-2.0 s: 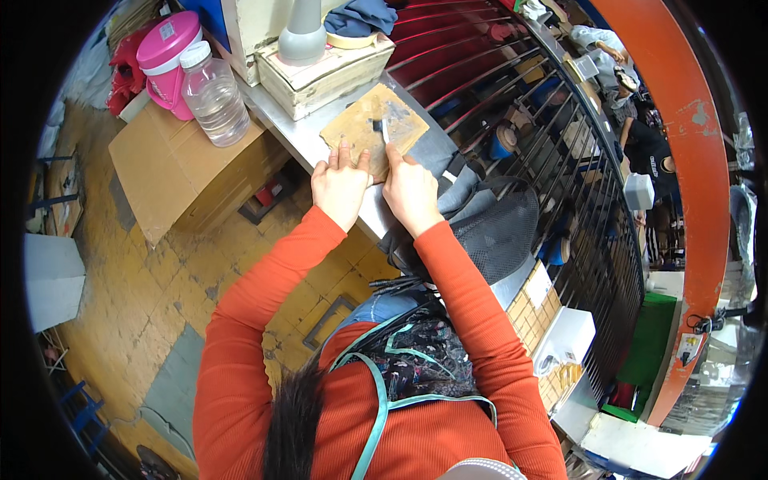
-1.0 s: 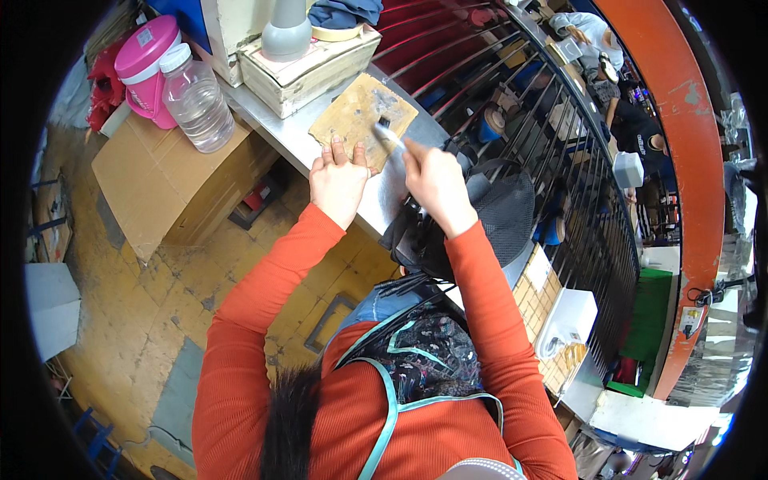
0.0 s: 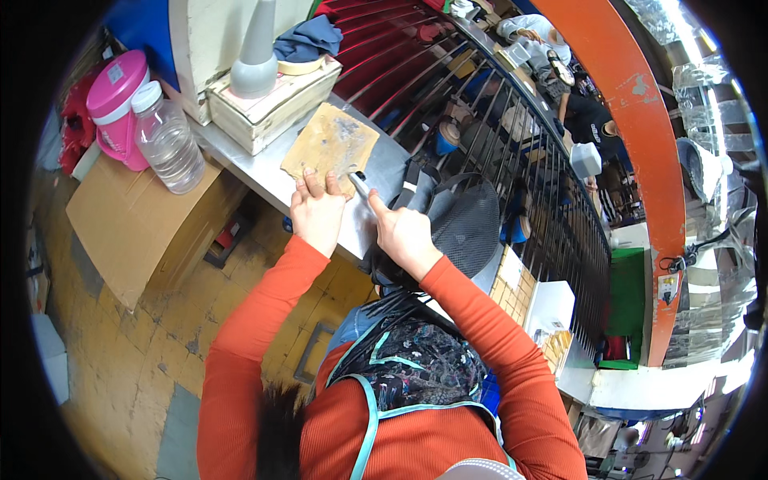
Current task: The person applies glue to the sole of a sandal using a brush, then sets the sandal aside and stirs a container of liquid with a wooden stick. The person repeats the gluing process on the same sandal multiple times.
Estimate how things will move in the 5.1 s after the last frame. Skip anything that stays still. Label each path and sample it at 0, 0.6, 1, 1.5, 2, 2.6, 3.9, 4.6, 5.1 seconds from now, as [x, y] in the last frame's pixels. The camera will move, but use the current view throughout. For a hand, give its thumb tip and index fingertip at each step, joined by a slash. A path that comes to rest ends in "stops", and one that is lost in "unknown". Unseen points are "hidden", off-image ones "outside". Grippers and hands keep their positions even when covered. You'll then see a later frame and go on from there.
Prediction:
white toothbrush with black bristles: [365, 192] [374, 137] [389, 156] [502, 254] [534, 393] [539, 348] stops
wooden stick with white cloth-wrapped end: hidden hidden hidden hidden [563, 363] [563, 363] [575, 389] [541, 376] [557, 362]
left hand: [343, 195]/[325, 172] [337, 195]/[325, 172] [342, 197]/[327, 171] [313, 192]/[311, 170] [289, 194]/[295, 167] [536, 316]/[540, 308] [528, 267]/[525, 252] [563, 318]/[576, 296] [542, 323]/[561, 315]
right hand: [382, 219]/[373, 190] [366, 156]/[376, 160] [402, 156]/[394, 150] [501, 251]/[481, 244] [537, 389]/[536, 380] [535, 343]/[534, 343] [581, 390]/[581, 383] [539, 377]/[542, 367] [544, 361]/[541, 355]

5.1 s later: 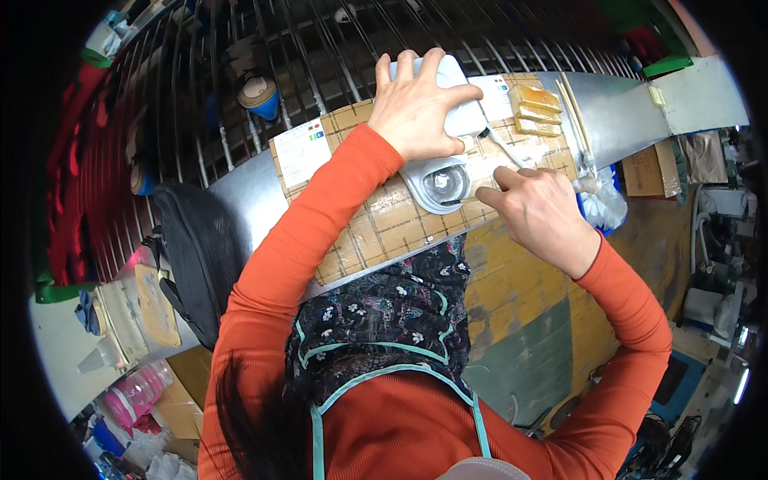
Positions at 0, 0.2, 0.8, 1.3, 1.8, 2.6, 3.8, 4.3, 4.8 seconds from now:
wooden stick with white cloth-wrapped end: [528, 192] [481, 203] [464, 227] [445, 236] [458, 235] [444, 240] [465, 228] [481, 232] [472, 221]
right hand: [505, 203]/[491, 197] [493, 209]/[486, 206] [452, 223]/[444, 234] [441, 227]/[423, 229] [446, 224]/[453, 226] [448, 219]/[437, 232] [460, 212]/[454, 226] [464, 218]/[472, 224] [459, 212]/[460, 229]

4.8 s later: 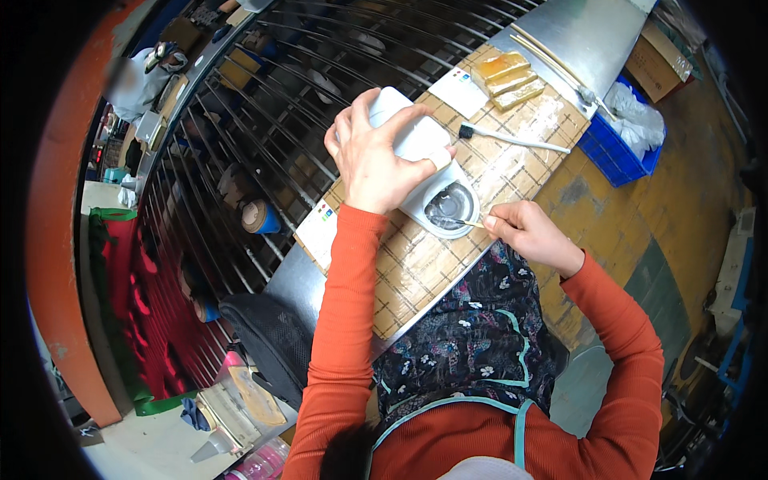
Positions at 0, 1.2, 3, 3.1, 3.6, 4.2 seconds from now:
wooden stick with white cloth-wrapped end: [494, 228] [509, 219] [517, 214] [517, 211] [515, 202] [511, 203]
right hand: [483, 223]/[494, 238] [497, 225]/[508, 221] [507, 212]/[516, 211] [505, 207]/[515, 207] [502, 200]/[511, 198] [507, 205]/[517, 201]

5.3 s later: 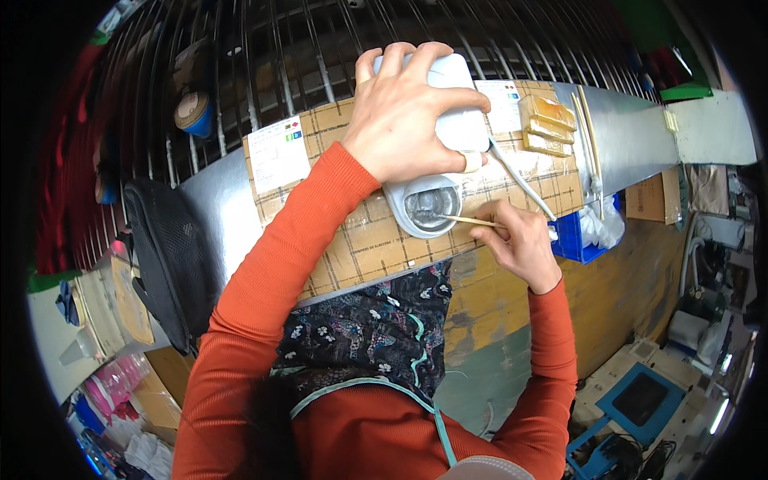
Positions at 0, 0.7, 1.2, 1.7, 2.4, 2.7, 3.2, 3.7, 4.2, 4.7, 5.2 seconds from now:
wooden stick with white cloth-wrapped end: [492, 224] [492, 238] [495, 219] [500, 207] [507, 202] [503, 199] [500, 204] [503, 218] [485, 226] [496, 223] [498, 231]
left hand: [466, 153]/[473, 106] [456, 147]/[481, 106] [459, 149]/[482, 107] [468, 148]/[481, 107] [482, 135]/[480, 105] [481, 135]/[479, 106] [483, 134]/[481, 106] [476, 130]/[483, 105] [483, 131]/[480, 103] [472, 125]/[477, 95] [473, 124]/[477, 93]
right hand: [478, 226]/[491, 225] [482, 231]/[485, 231] [485, 216]/[494, 217] [489, 206]/[500, 205] [491, 201]/[500, 200] [491, 197]/[501, 198] [491, 198]/[502, 202] [493, 211]/[498, 211] [477, 213]/[484, 221] [483, 206]/[486, 212] [482, 211]/[489, 211]

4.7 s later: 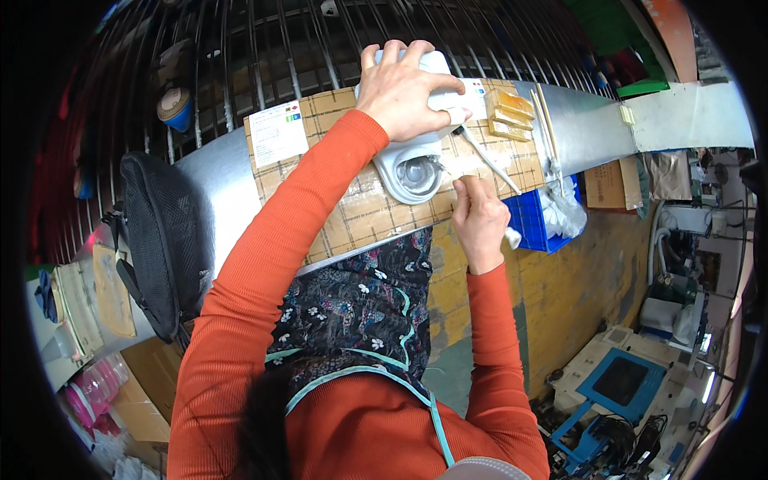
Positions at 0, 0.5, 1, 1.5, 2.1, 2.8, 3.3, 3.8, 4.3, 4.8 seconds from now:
wooden stick with white cloth-wrapped end: [470, 196] [473, 201] [460, 204] [469, 197] [473, 172] [469, 193] [456, 204] [460, 205] [457, 212] [479, 175]
left hand: [448, 111]/[453, 87] [449, 110]/[452, 86] [446, 105]/[450, 84] [437, 101]/[442, 77] [437, 104]/[437, 78] [438, 103]/[438, 76] [440, 105]/[441, 79] stops
right hand: [458, 181]/[462, 187] [458, 185]/[464, 185] [445, 183]/[450, 187] [450, 184]/[455, 182] [453, 169]/[454, 157] [442, 181]/[445, 165] [434, 197]/[439, 182] [439, 197]/[444, 193] [439, 209]/[444, 198] [452, 180]/[449, 168]

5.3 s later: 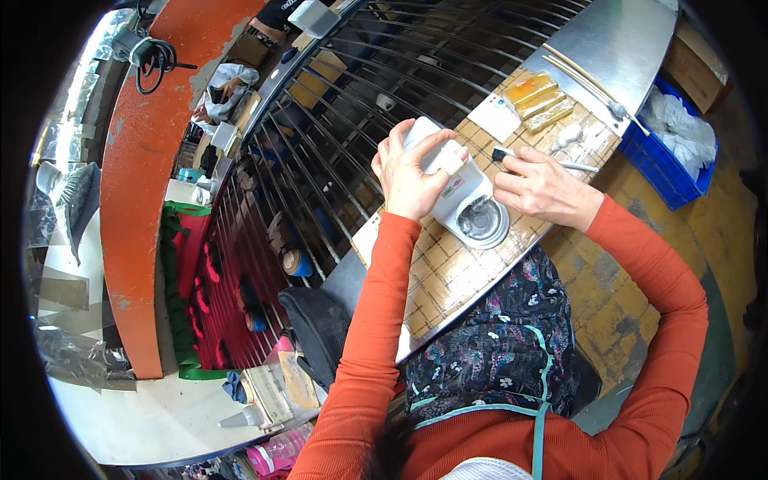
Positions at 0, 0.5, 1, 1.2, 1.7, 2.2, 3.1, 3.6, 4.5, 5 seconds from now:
wooden stick with white cloth-wrapped end: [528, 172] [527, 168] [537, 193] [542, 200] [526, 163] [539, 212] [535, 191] [550, 214] [552, 211] [535, 186]
left hand: [464, 160]/[450, 138] [461, 158]/[448, 137] [458, 156]/[446, 134] [459, 154]/[446, 133] [459, 158]/[447, 135] [461, 157]/[449, 138] [470, 153]/[455, 135] stops
right hand: [509, 195]/[507, 190] [498, 190]/[503, 180] [503, 204]/[514, 197] [509, 212]/[516, 203] [502, 190]/[496, 187] [520, 225]/[512, 216] [517, 202]/[514, 199] [537, 219]/[528, 215] [531, 218]/[536, 215] [519, 193]/[516, 191]

